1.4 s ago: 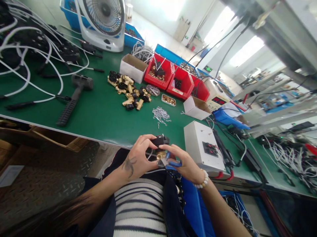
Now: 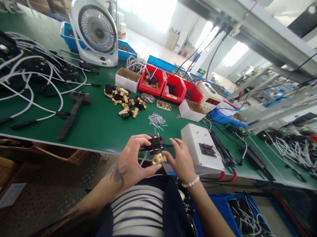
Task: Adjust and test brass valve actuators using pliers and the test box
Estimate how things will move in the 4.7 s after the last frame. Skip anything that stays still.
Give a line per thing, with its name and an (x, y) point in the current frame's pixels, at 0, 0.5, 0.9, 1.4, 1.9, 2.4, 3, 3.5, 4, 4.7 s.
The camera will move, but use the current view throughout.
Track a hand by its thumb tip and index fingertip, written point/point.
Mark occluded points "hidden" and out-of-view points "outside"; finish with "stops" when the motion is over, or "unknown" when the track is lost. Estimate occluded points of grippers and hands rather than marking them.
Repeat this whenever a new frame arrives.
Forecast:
blue-handled pliers: (167, 145) (171, 146) (175, 148) (182, 149) stops
black actuator with brass valve attached: (157, 147) (177, 158) (179, 158) (172, 159) (181, 175) (180, 172) (181, 173) (180, 167) (178, 169) (173, 163)
left hand: (158, 162)/(151, 145) (167, 163)/(170, 166) (167, 163)/(171, 161) (178, 173)/(170, 147) (190, 195)/(178, 158) (174, 158)/(180, 153) (174, 157)/(177, 152) (186, 168)/(171, 147) (194, 182)/(167, 143) (182, 168)/(163, 141)
right hand: (163, 149)/(168, 139) (185, 164)/(182, 142) (186, 164)/(183, 145) (200, 127)/(201, 126) (195, 128)/(195, 128) (196, 131)/(193, 129) (197, 129)/(195, 130) stops

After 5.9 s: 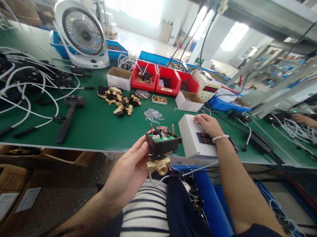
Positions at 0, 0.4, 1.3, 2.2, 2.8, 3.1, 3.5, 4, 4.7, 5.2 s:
black actuator with brass valve attached: (162, 147) (162, 151) (162, 153) (163, 153) (160, 153) (139, 163) (138, 163) (137, 163) (138, 161) (139, 161)
left hand: (149, 143)/(157, 132) (148, 144)/(167, 147) (149, 145)/(167, 151) (148, 144)/(166, 144) (151, 145)/(165, 150) (150, 152)/(157, 155) (151, 145)/(168, 145) (144, 152)/(160, 153) (147, 150)/(160, 154) (145, 148)/(161, 152)
right hand: (195, 115)/(193, 120) (193, 118)/(194, 121) (193, 118)/(194, 120) (193, 118)/(194, 121) (192, 119)/(193, 121) (190, 121)/(192, 121) (190, 118)/(193, 121) (192, 114)/(193, 120) stops

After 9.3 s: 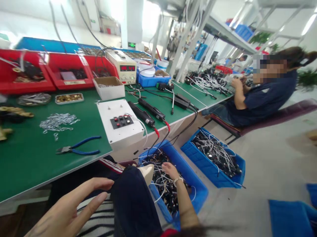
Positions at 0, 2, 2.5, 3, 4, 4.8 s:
white test cable with black connector: (146, 137) hidden hidden (17, 199) (8, 197) outside

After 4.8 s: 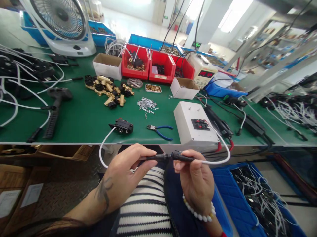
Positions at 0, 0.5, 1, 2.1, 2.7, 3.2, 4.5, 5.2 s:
black actuator with white cable: (123, 126) (123, 126) (122, 127) (146, 157) (144, 161) (143, 161) (146, 169) (141, 172)
white test cable with black connector: (206, 162) (207, 161) (197, 156) (196, 153) stops
left hand: (153, 160)/(155, 157) (152, 160)/(156, 161) (151, 153)/(151, 156) (155, 178)/(148, 139) (156, 185)/(148, 142) (156, 186)/(148, 142) (138, 166)/(147, 151) (136, 166)/(141, 157)
right hand: (197, 160)/(185, 153) (194, 160)/(182, 156) (179, 155)/(167, 156) (190, 109)/(188, 108) (190, 108)/(189, 109) (190, 108)/(189, 109) (154, 181)/(165, 152) (154, 178)/(160, 154)

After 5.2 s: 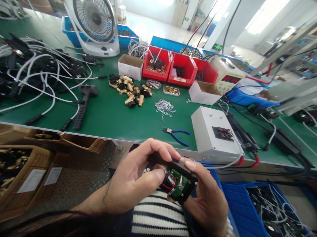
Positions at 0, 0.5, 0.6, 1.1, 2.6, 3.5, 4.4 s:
black actuator with white cable: (173, 179) (179, 171) (179, 168) (160, 138) (158, 124) (158, 124) (167, 129)
brass valve with black mount: (130, 102) (130, 102) (130, 102) (130, 102) (170, 160) (166, 166) (167, 155)
left hand: (163, 171)/(172, 163) (174, 192)/(177, 149) (173, 178)/(169, 147) (143, 111)/(142, 111) (178, 171)/(180, 146) (161, 138)/(165, 151) (158, 126)/(166, 113)
right hand: (174, 185)/(189, 163) (176, 188)/(190, 153) (178, 185)/(191, 151) (166, 139)/(163, 133) (165, 175)/(168, 159) (161, 172)/(168, 155) (174, 160)/(169, 144)

